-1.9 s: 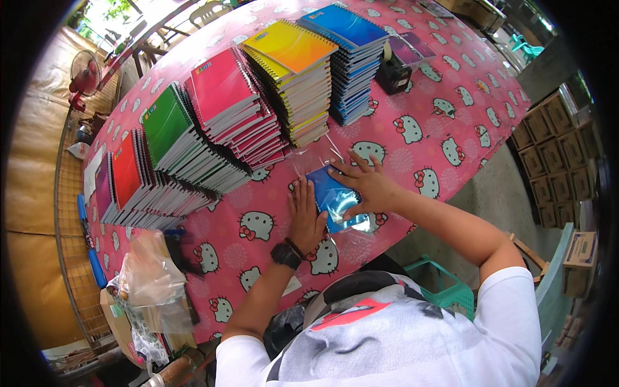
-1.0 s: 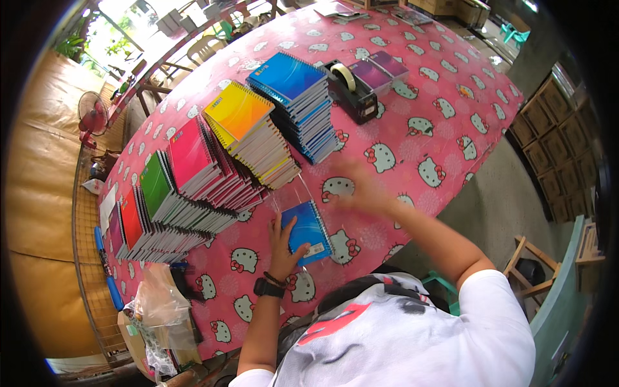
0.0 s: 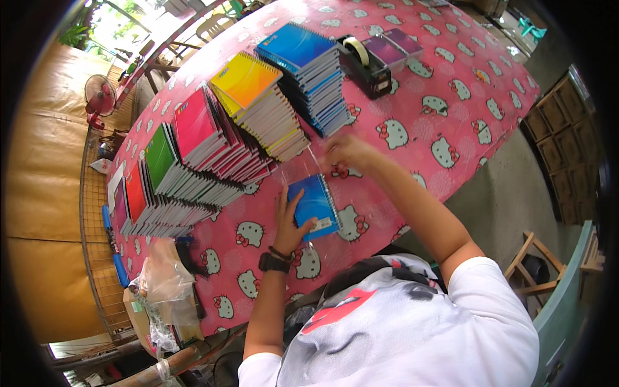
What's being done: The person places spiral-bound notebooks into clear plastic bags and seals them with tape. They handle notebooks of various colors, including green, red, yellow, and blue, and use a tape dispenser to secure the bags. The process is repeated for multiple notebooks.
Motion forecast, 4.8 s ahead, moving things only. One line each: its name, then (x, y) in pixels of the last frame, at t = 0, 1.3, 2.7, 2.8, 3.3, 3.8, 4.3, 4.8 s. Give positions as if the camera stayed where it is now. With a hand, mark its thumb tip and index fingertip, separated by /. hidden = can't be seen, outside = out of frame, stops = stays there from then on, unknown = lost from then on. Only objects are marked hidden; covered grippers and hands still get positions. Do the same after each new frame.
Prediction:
left hand: (315, 222)/(301, 192) (327, 226)/(304, 196) (312, 257)/(307, 225) (310, 258)/(310, 226) (314, 253)/(326, 220) (313, 253)/(325, 220) (317, 253)/(327, 217) (307, 242)/(306, 210)
right hand: (323, 162)/(324, 157) (327, 226)/(325, 174) (366, 232)/(328, 232) (367, 233)/(328, 233) (359, 140)/(345, 132) (378, 66)/(382, 70) (343, 140)/(350, 146) (358, 202)/(362, 186)

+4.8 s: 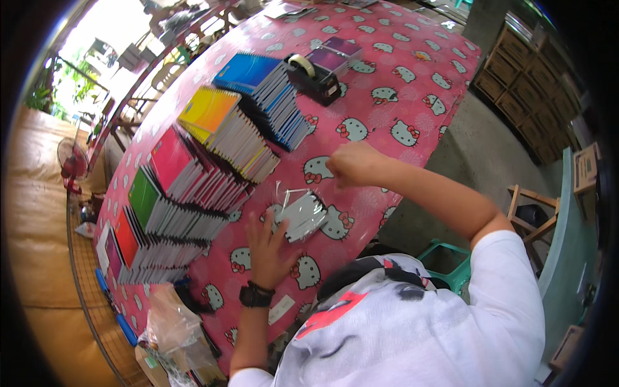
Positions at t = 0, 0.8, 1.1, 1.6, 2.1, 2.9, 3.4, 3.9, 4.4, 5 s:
left hand: (299, 252)/(289, 220) (293, 221)/(287, 206) (307, 237)/(295, 219) (302, 231)/(286, 220) (310, 212)/(280, 210) (332, 228)/(303, 211) (331, 233)/(302, 215) (336, 230)/(303, 213) (337, 229)/(312, 202) (336, 224)/(302, 193)
right hand: (334, 199)/(334, 184) (304, 219)/(291, 205) (318, 234)/(297, 211) (311, 222)/(305, 213) (296, 188)/(289, 182) (339, 72)/(338, 69) (335, 85)/(337, 87) (294, 201)/(299, 189) (301, 213)/(297, 194) (297, 205)/(298, 201)

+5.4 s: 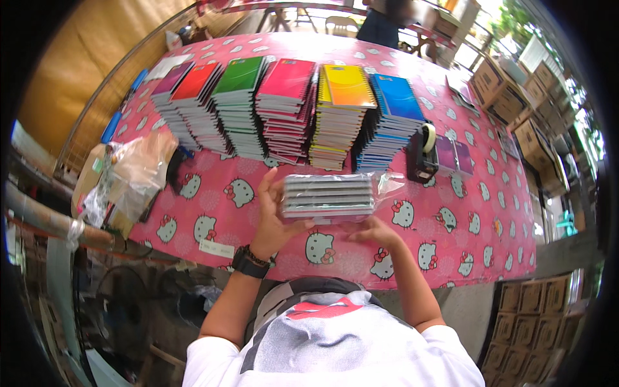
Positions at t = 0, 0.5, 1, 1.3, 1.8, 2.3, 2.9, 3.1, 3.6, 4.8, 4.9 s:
plastic-wrapped notebook bundle: (329, 197) (314, 214) (311, 213) (318, 210) (316, 212) (315, 215) (318, 216) (315, 216) (318, 215) stops
left hand: (320, 228)/(288, 170) (306, 207)/(297, 160) (322, 181)/(325, 166) (306, 221)/(306, 217) (281, 239)/(300, 209) (279, 242)/(301, 212) (288, 244)/(317, 218) (288, 244)/(314, 218) (288, 245)/(315, 218) (319, 224)/(326, 208) (315, 211)/(319, 195)
right hand: (352, 230)/(349, 215) (337, 206)/(342, 184) (370, 186)/(370, 185) (350, 236)/(334, 221) (343, 252)/(321, 227) (341, 258)/(315, 228) (354, 186)/(345, 184) (427, 173)/(425, 171) (434, 178)/(432, 182) (362, 191)/(363, 189) (357, 193)/(358, 190)

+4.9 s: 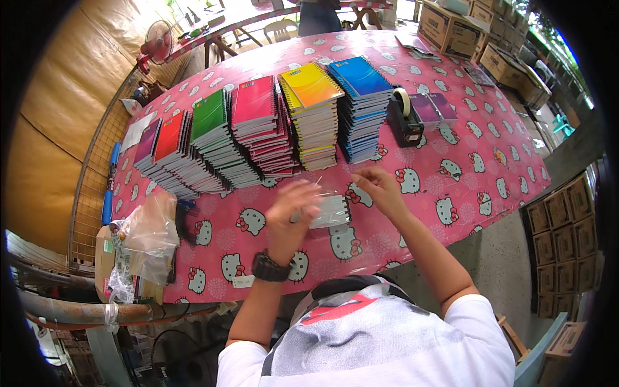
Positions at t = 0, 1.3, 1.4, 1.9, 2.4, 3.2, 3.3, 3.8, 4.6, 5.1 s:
plastic-wrapped notebook bundle: (328, 211) (327, 215) (326, 216) (326, 213) (327, 216) (326, 212) (326, 213) (321, 216) (446, 164) (457, 103)
left hand: (323, 212)/(320, 196) (322, 234)/(320, 202) (323, 229)/(320, 210) (313, 209)/(302, 190) (338, 244)/(323, 216) (340, 246)/(328, 211) (341, 247)/(331, 210) (340, 242)/(339, 207) (413, 178)/(386, 155) (351, 223)/(344, 212)
right hand: (354, 180)/(354, 177) (335, 234)/(325, 207) (332, 231)/(325, 209) (323, 207)/(325, 198) (405, 128)/(406, 125) (328, 193)/(339, 193) (321, 209)/(335, 198) (325, 206)/(337, 196) (424, 203)/(438, 166) (446, 112)/(453, 103)

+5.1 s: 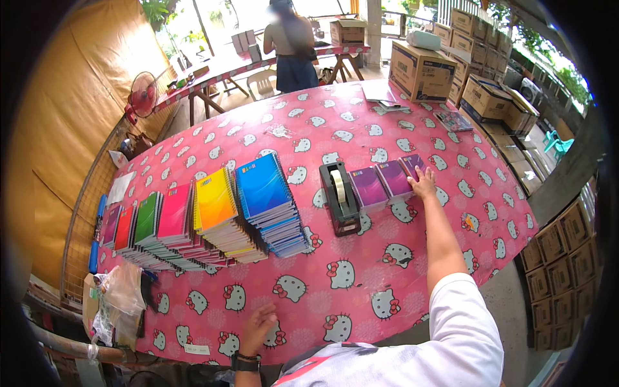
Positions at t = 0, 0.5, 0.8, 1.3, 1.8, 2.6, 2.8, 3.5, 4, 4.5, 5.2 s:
plastic-wrapped notebook bundle: (414, 169) (398, 182) stops
clear plastic sheet: hidden hidden (110, 309) (94, 312) (130, 341) (156, 347) (211, 300) (127, 338) (241, 281) (176, 316) (180, 324)
clear plastic sheet: hidden hidden (115, 308) (102, 311) (180, 331) (203, 329) (190, 336) (112, 308) (143, 312) (121, 322) (128, 324)
left hand: (274, 318)/(270, 306) (202, 327)/(203, 322) (134, 305)/(126, 301) (104, 315)/(107, 309) (181, 329)/(179, 328) (170, 327)/(182, 333) (145, 336)/(153, 338) (126, 316)/(115, 314) (130, 331)/(133, 330) (109, 337)/(110, 333) (198, 320)/(186, 304)
right hand: (405, 178)/(415, 165) (386, 213)/(390, 210) (251, 316)/(252, 310) (172, 306)/(177, 300) (175, 321)/(164, 303) (211, 313)/(210, 307) (312, 264)/(303, 251) (190, 300)/(190, 297) (347, 263)/(341, 258) (210, 327)/(208, 320) (215, 309)/(212, 296)

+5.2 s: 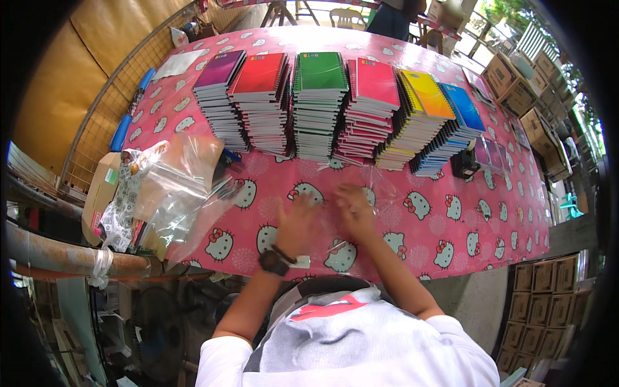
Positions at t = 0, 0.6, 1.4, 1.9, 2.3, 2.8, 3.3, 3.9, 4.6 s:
clear plastic sheet: (348, 213) (331, 213) (345, 222) (298, 225) stops
purple spiral notebook: (219, 70) (219, 70) (219, 70) (219, 70) (228, 61) (236, 61) (218, 164) (336, 224) (326, 218)
red spiral notebook: (258, 74) (258, 74) (258, 74) (258, 74) (258, 74) (258, 74) (258, 74) (260, 80) (341, 233)
left hand: (298, 219)/(290, 197) (307, 229)/(307, 204) (316, 222)/(306, 196) (320, 215)/(314, 193) outside (141, 249)/(112, 212) (207, 172)/(172, 156) (331, 221)/(328, 215) (329, 224)/(328, 214)
right hand: (339, 208)/(339, 191) (346, 186)/(354, 173) (368, 209)/(375, 188) (375, 210)/(375, 189) (209, 97)/(202, 89) (203, 89)/(194, 72) (211, 114)/(193, 113) (245, 80)/(241, 66) (298, 107)/(290, 89)

